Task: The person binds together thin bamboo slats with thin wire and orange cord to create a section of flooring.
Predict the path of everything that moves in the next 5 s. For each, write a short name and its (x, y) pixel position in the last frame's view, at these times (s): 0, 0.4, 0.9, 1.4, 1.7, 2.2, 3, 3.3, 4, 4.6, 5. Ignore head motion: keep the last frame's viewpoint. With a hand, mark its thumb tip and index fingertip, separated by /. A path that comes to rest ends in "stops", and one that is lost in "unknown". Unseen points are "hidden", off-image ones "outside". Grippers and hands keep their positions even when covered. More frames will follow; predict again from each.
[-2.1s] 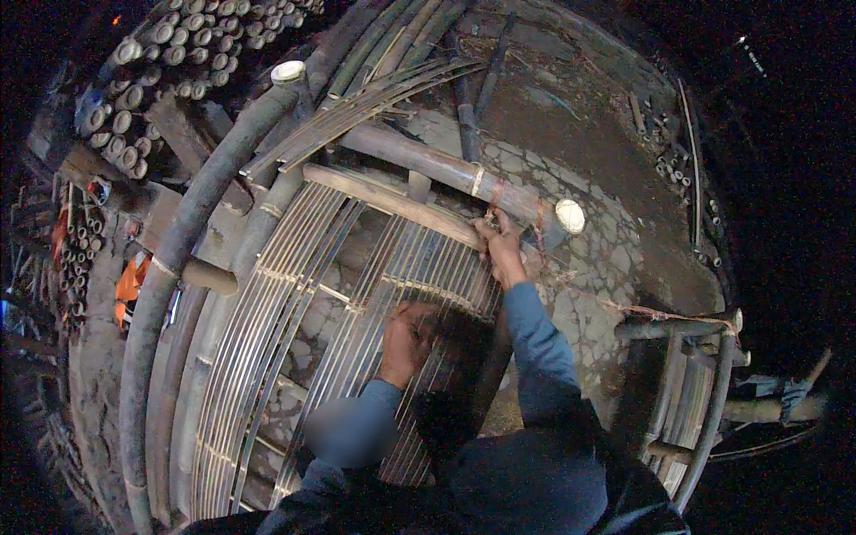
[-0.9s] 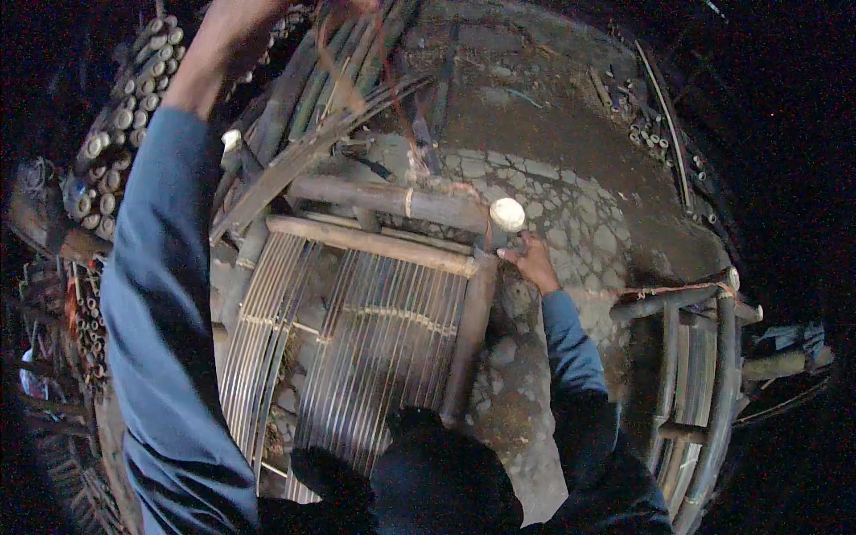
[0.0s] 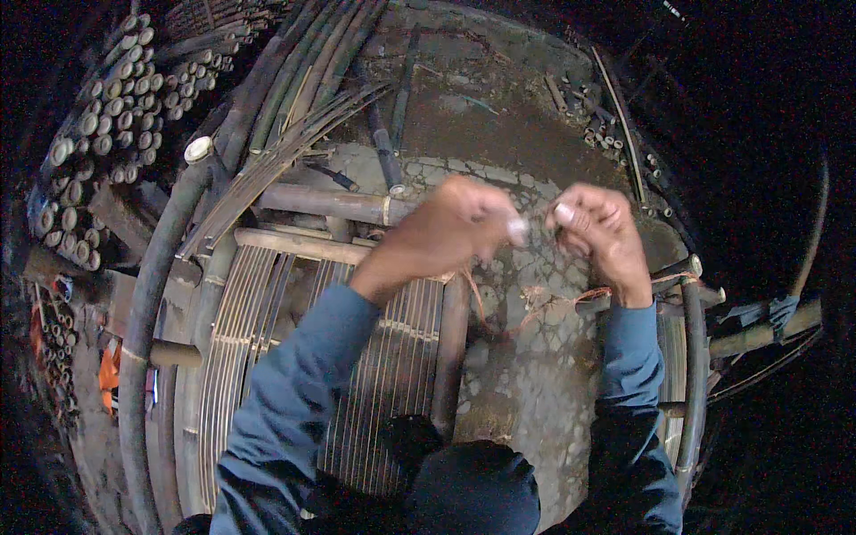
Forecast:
orange cord bundle: (532, 300) (507, 272) (457, 289) (428, 299) (476, 245) (497, 291) (314, 314) (211, 486) (332, 534) outside outside
left hand: (514, 235)/(516, 233) (296, 66)/(311, 72) (422, 292)/(439, 301) (400, 354)/(406, 359) (386, 346)/(390, 352) (335, 295)/(344, 306) (247, 418)/(249, 426) outside outside outside outside
right hand: (556, 218)/(547, 222) (534, 302)/(526, 301) (455, 335)/(445, 333) (464, 212)/(435, 213) (578, 122)/(571, 122) (572, 259)/(562, 261) (454, 173)/(449, 184) (325, 259)/(328, 264) (310, 473)/(316, 471) (283, 510)/(286, 508) (296, 509)/(295, 506)

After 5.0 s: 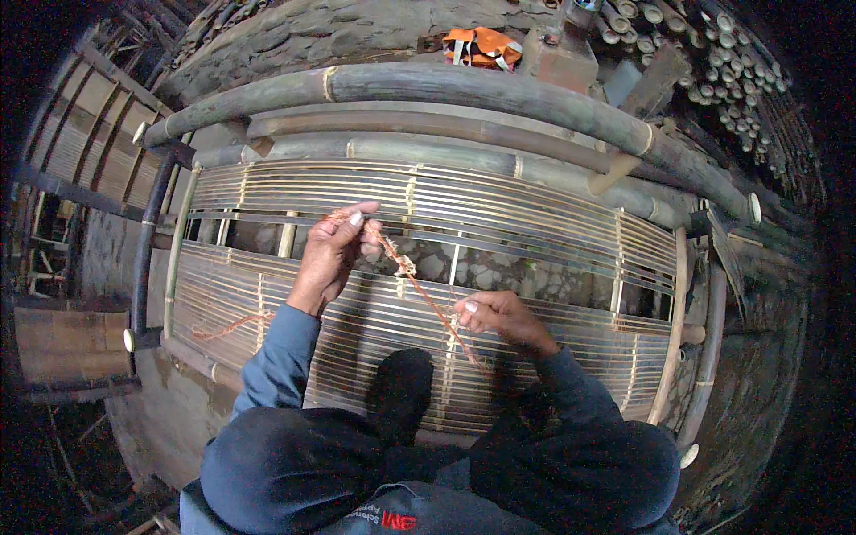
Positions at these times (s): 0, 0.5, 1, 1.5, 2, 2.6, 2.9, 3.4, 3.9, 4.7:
orange cord bundle: (401, 263) (354, 260) (338, 264) (320, 273) (306, 281) (296, 321) (305, 322) (298, 335) (272, 304) (328, 322)
left hand: (358, 215)/(373, 206) (299, 209)/(324, 196) (284, 212)/(310, 199) (256, 213)/(283, 192) (250, 242)/(271, 232) (258, 299)/(269, 297) (263, 301)/(272, 298) (262, 324)/(268, 326) (319, 305)/(310, 283) (283, 211)/(279, 221)
right hand: (468, 314)/(457, 305) (457, 316)/(452, 315) (452, 320)/(442, 292) (429, 337)/(423, 328) (488, 283)/(485, 288) (433, 321)/(435, 313) (425, 317)/(433, 305) (429, 310)/(434, 309) (430, 306)/(435, 303) (486, 319)/(484, 321)

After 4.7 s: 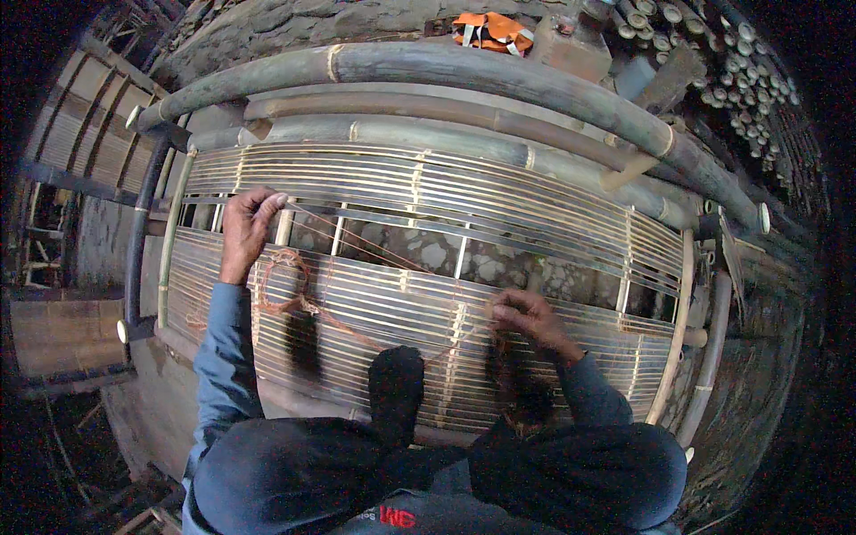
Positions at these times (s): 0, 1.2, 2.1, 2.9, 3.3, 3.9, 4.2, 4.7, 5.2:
orange cord bundle: (328, 317) (358, 324) (442, 347) (492, 367) (484, 344) (478, 331) (484, 330) (494, 328) (492, 377)
left hand: (281, 199)/(276, 208) (277, 213)/(271, 215) (413, 266)/(414, 264) (469, 350)/(480, 336) (461, 316)/(436, 316) (283, 131)/(264, 149) (230, 92)/(210, 113) (216, 67)/(205, 70) (323, 264)/(289, 253)
right hand: (493, 316)/(490, 317) (601, 357)/(598, 366) (594, 358)/(589, 366) (629, 369)/(622, 377) (598, 380)/(598, 384) (613, 386)/(610, 388) (622, 376)/(620, 380) (640, 382)/(648, 382) (706, 399)/(710, 400)

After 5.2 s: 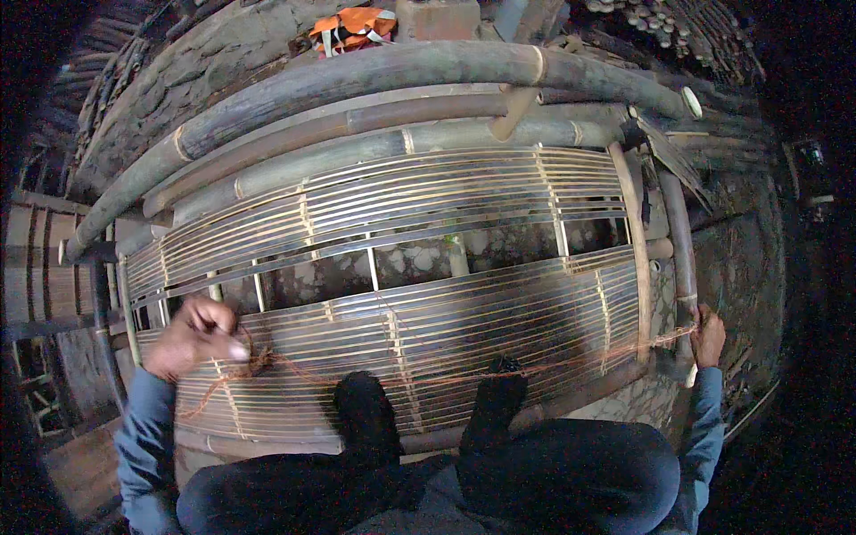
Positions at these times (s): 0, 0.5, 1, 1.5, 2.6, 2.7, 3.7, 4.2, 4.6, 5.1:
orange cord bundle: (435, 380) (427, 357) (443, 349) (442, 388) (280, 381) (274, 384) (307, 382) (297, 385) (378, 375) (363, 360)
left hand: (233, 335)/(204, 336) (159, 265)/(160, 280) (140, 226)/(148, 233) (101, 326)/(104, 322) (200, 188)/(201, 194) (258, 204)/(252, 211) (107, 339)/(100, 342) (358, 296)/(361, 259) (312, 255)/(309, 285) (212, 197)/(213, 235)
right hand: (695, 311)/(701, 310) (689, 292)/(692, 289) (726, 235)/(727, 228) (772, 309)/(772, 308) (575, 273)/(572, 238) (542, 252)/(534, 211) (530, 267)/(529, 269) (415, 297)/(416, 297) (460, 363)/(455, 352) (486, 398)/(473, 365)

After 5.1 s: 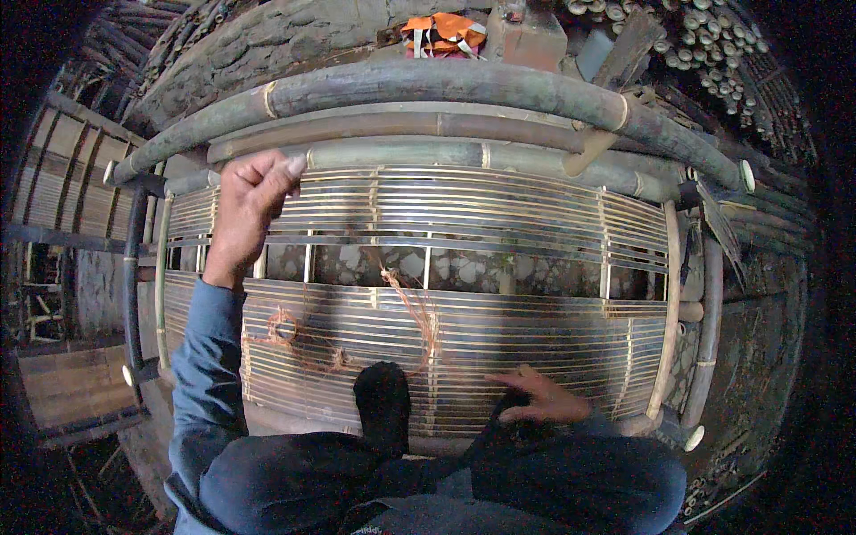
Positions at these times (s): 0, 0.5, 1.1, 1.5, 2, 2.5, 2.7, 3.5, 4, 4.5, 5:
orange cord bundle: (408, 350) (364, 358) (338, 364) (330, 366) (329, 361) (312, 371) (267, 325) (311, 312) (377, 349) (318, 333) (326, 315)
left hand: (297, 159)/(287, 196) (255, 173)/(243, 202) (395, 229)/(384, 261) (430, 267)/(416, 297) (360, 280)/(353, 285) (382, 260)/(376, 266) (460, 277)/(452, 286) (388, 363)/(384, 368) (361, 350)/(361, 349) (241, 310)/(239, 296) (248, 291)/(252, 288)
right hand: (502, 415)/(497, 381) (635, 384)/(630, 389) (601, 336)/(604, 313) (457, 288)/(452, 245) (625, 277)/(621, 277) (695, 342)/(705, 322) (501, 305)/(499, 268) (751, 330)/(748, 326) (742, 351)/(745, 348) (744, 364)/(748, 368) (705, 350)/(713, 349)

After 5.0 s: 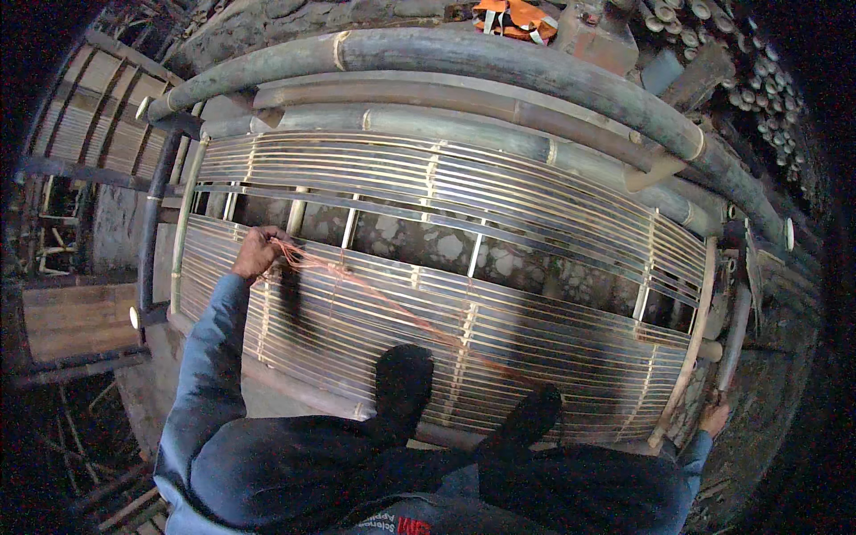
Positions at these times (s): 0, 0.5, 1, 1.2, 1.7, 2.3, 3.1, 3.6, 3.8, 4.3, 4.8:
orange cord bundle: (361, 284) (337, 280) (314, 287) (322, 271) (312, 286) (310, 287) (303, 293) (308, 293) (308, 293) (334, 266) (311, 340)
left hand: (284, 246)/(288, 243) (266, 222)/(273, 226) (245, 227)/(250, 227) (251, 235)/(250, 231) (238, 251)/(238, 247) (236, 243)/(231, 243) (229, 249)/(224, 248) (228, 250)/(222, 249) (226, 250)/(221, 249) (231, 276)/(229, 267) (173, 317)/(169, 316)
right hand: (716, 395)/(723, 395) (554, 324)/(563, 296) (416, 326)/(419, 341) (442, 293)/(447, 300) (490, 256)/(488, 271) (473, 284)/(468, 287) (455, 317)/(453, 320) (450, 334)/(435, 292) (441, 347)/(425, 324) (525, 275)/(518, 281) (700, 323)/(692, 321)

